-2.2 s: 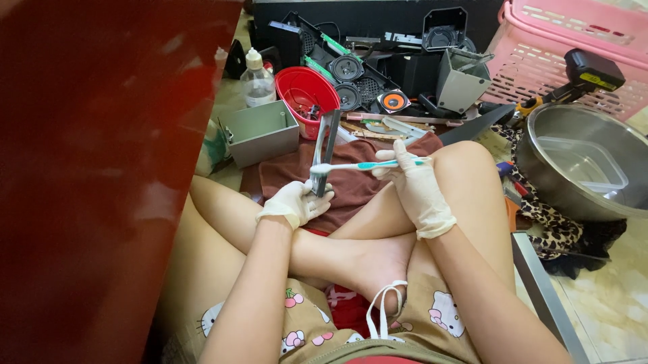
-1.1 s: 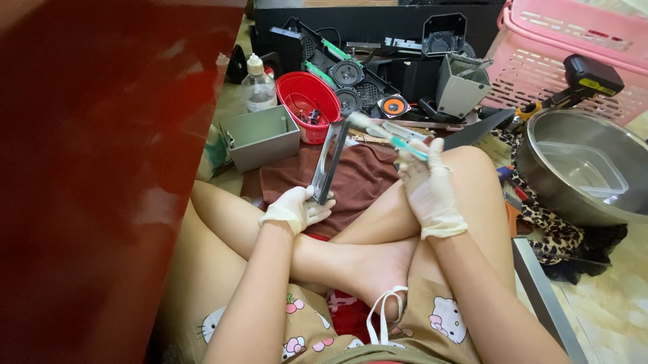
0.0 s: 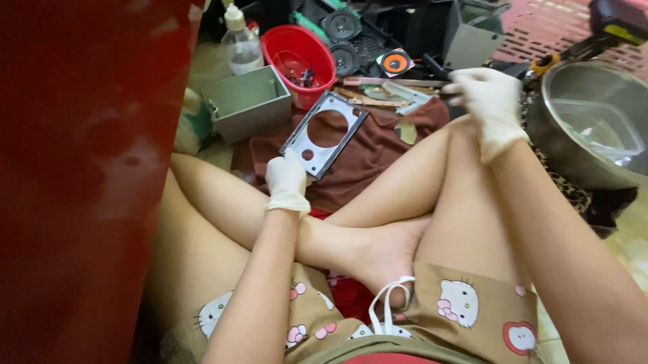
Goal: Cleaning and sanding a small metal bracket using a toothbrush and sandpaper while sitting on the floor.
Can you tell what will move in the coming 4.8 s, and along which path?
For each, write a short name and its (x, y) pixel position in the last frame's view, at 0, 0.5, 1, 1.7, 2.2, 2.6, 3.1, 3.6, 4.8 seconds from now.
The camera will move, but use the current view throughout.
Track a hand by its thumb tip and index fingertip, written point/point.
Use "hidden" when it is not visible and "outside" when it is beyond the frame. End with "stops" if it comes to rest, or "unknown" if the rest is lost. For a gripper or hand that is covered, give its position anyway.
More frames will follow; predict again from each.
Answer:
grey metal bracket with round holes: (324, 135) (326, 135) (324, 147) (313, 137) (306, 117) (318, 136) (324, 149) (336, 151) (336, 153)
brown cloth: (349, 162) (349, 162) (349, 162) (349, 162) (363, 80) (374, 65) (327, 105) (336, 106) (344, 77)
small sandpaper scrap: (407, 132) (403, 135) (296, 60) (288, 70) stops
left hand: (288, 151)/(296, 165) (291, 149)/(296, 162) (289, 156)/(292, 168) (279, 153)/(285, 163) (275, 143)/(286, 154) (284, 149)/(289, 160) (306, 147)/(308, 152) (327, 147)/(327, 136) (337, 153)/(339, 151)
right hand: (463, 82)/(458, 81) (403, 132)/(412, 122) (315, 62)/(320, 27) (372, 122)/(380, 114) (389, 21)/(388, 20) (363, 1)/(362, 7) (331, 110)/(349, 98) (338, 117)/(354, 109) (348, 91)/(339, 71)

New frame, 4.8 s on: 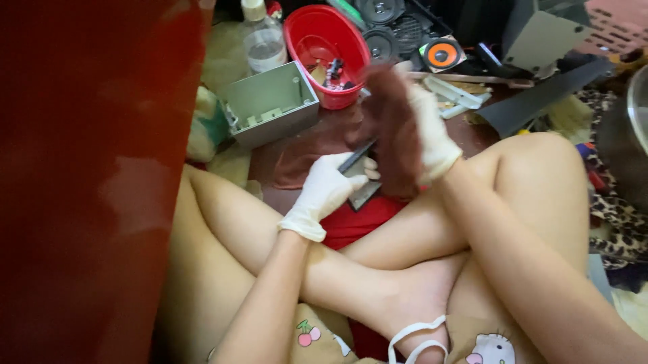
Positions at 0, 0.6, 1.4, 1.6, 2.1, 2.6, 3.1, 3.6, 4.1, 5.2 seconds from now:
grey metal bracket with round holes: (364, 170) (354, 171) (347, 173) (349, 171) (347, 161) (351, 140) (337, 136) (351, 144) (352, 144) (367, 173)
brown cloth: (387, 131) (351, 153) (340, 164) (346, 159) (355, 142) (405, 103) (356, 138) (372, 143) (366, 136) (347, 135)
left hand: (366, 172)/(369, 167) (355, 181)/(355, 168) (352, 172)/(351, 161) (351, 171)/(348, 161) (350, 167)/(352, 154) (342, 168)/(348, 152) (343, 156)/(336, 138) (347, 162)/(349, 147) (355, 165)/(356, 149) (370, 184)/(373, 166)
right hand: (386, 110)/(375, 79) (334, 106)/(350, 112) (319, 118)/(338, 139) (321, 108)/(338, 126) (334, 85)/(351, 109) (404, 82)/(414, 55) (357, 127)/(362, 125) (379, 121)/(376, 106) (378, 89)/(390, 116) (393, 80)/(395, 110)

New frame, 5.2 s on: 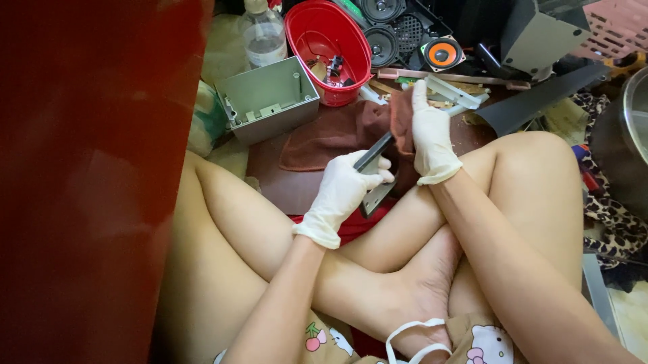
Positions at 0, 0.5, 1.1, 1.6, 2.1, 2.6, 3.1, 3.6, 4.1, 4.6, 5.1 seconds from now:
grey metal bracket with round holes: (379, 169) (368, 164) (357, 138) (387, 101) (382, 143) (337, 148) (350, 149) (367, 144) (356, 154) (374, 160) (335, 135)
brown cloth: (364, 129) (399, 130) (416, 126) (402, 131) (376, 123) (418, 102) (363, 94) (420, 127) (357, 125) (383, 121) (398, 117)
left hand: (382, 181)/(386, 162) (363, 174)/(367, 157) (340, 158)/(341, 136) (346, 137)/(351, 137) (298, 109)/(327, 126) (320, 143)/(338, 158) (357, 150)/(359, 137) (357, 154)/(365, 138) (364, 152)/(359, 147) (375, 166)/(384, 155) (335, 144)/(339, 128)
right hand: (410, 75)/(408, 106) (400, 80)/(396, 98) (435, 82)/(417, 83) (427, 87)/(417, 106) (382, 101)/(381, 111) (440, 42)/(431, 57) (354, 111)/(377, 85) (446, 78)/(427, 93) (341, 112)/(349, 117) (410, 86)/(397, 111) (421, 96)/(398, 99)

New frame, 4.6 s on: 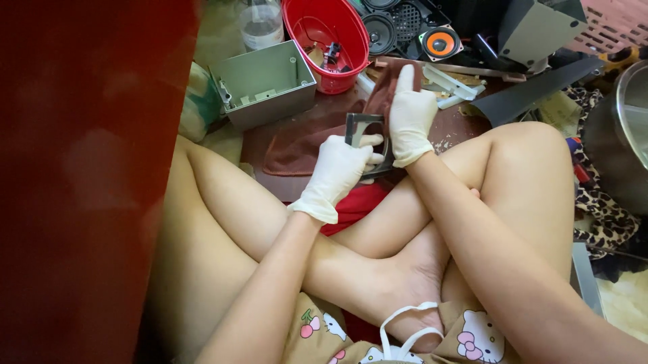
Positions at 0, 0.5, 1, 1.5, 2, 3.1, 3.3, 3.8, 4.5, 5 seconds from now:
grey metal bracket with round holes: (371, 144) (332, 118) (344, 110) (355, 112) (377, 101) (347, 142) (340, 142) (346, 141) (335, 154) (315, 131)
brown cloth: (380, 106) (395, 103) (400, 98) (405, 138) (399, 146) (354, 99) (348, 106) (358, 101) (334, 120) (346, 160)
left hand: (372, 149)/(380, 139) (331, 127)/(336, 112) (344, 124)/(349, 106) (335, 126)/(333, 126) (346, 114)/(298, 70) (312, 90)/(350, 115) (304, 88)/(347, 111) (326, 89)/(344, 88) (297, 90)/(327, 102) (272, 84)/(307, 97)
right hand: (408, 71)/(394, 97) (418, 82)/(394, 85) (400, 74)/(389, 86) (415, 60)/(387, 69) (400, 77)/(398, 87) (335, 121)/(347, 111) (337, 126)/(341, 115) (345, 125)/(359, 125) (337, 153)/(332, 136) (362, 180)/(353, 176)

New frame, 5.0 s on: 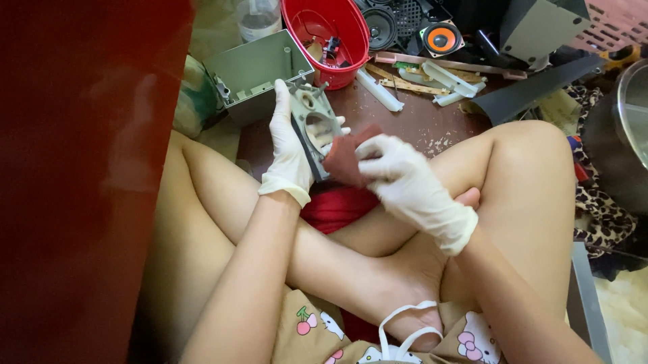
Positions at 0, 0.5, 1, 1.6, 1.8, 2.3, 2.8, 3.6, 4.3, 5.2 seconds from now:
grey metal bracket with round holes: (317, 128) (323, 132) (315, 126) (336, 137) (336, 138) (343, 143) (340, 143) (326, 135) (325, 133) (333, 131)
brown cloth: (347, 159) (337, 141) (367, 145) (354, 99) (357, 103) (354, 106) (354, 103) (348, 110) (358, 124) (388, 134)
left hand: (274, 79)/(309, 93) (292, 87)/(319, 92) (253, 80)/(311, 83) (287, 83)/(334, 102) (287, 82)/(331, 99) (309, 83)/(335, 78) (318, 76)/(333, 73) (291, 91)/(329, 80) (284, 90)/(312, 83) (282, 88)/(339, 82)
right hand: (363, 180)/(355, 175) (337, 169)/(340, 169) (384, 159)/(380, 158) (362, 125)/(366, 121) (367, 134)/(370, 126) (363, 132)/(364, 128) (357, 125)/(357, 119) (333, 131)/(356, 86) (428, 84)/(395, 87) (534, 99)/(439, 61)

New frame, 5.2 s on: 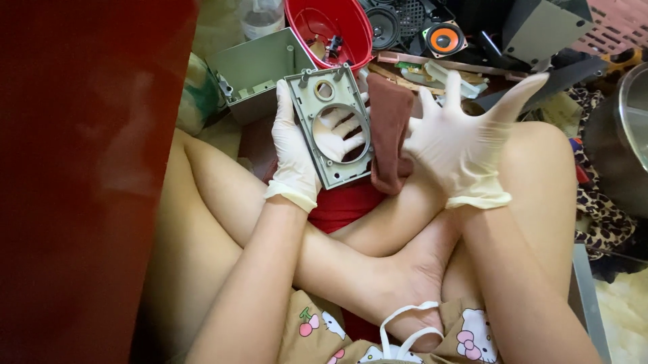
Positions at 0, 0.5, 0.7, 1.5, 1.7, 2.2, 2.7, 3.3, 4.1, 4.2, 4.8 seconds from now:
grey metal bracket with round holes: (332, 126) (335, 126) (325, 121) (321, 119) (333, 123) (351, 131) (348, 133) (348, 133) (351, 144) (346, 144) (344, 137)
brown cloth: (389, 129) (380, 152) (386, 119) (341, 135) (343, 129) (363, 166) (362, 167) (359, 169) (361, 177) (358, 179) (357, 172)
left hand: (280, 82)/(338, 76) (283, 83)/(330, 80) (263, 81)/(318, 80) (274, 86)/(305, 72) (286, 87)/(346, 89) (325, 92)/(355, 97) (315, 81)/(343, 88) (323, 81)/(353, 93) (333, 100)/(353, 97) (328, 95)/(349, 98) (318, 95)/(357, 102)
right hand: (540, 93)/(441, 55) (362, 115)/(358, 102) (400, 80)/(392, 75) (330, 166)/(325, 152) (332, 146)/(334, 145) (341, 131)/(348, 136) (339, 150)/(337, 150) (337, 159)/(342, 153) (334, 158)/(343, 157) (330, 164)/(338, 158) (334, 145)/(340, 149)

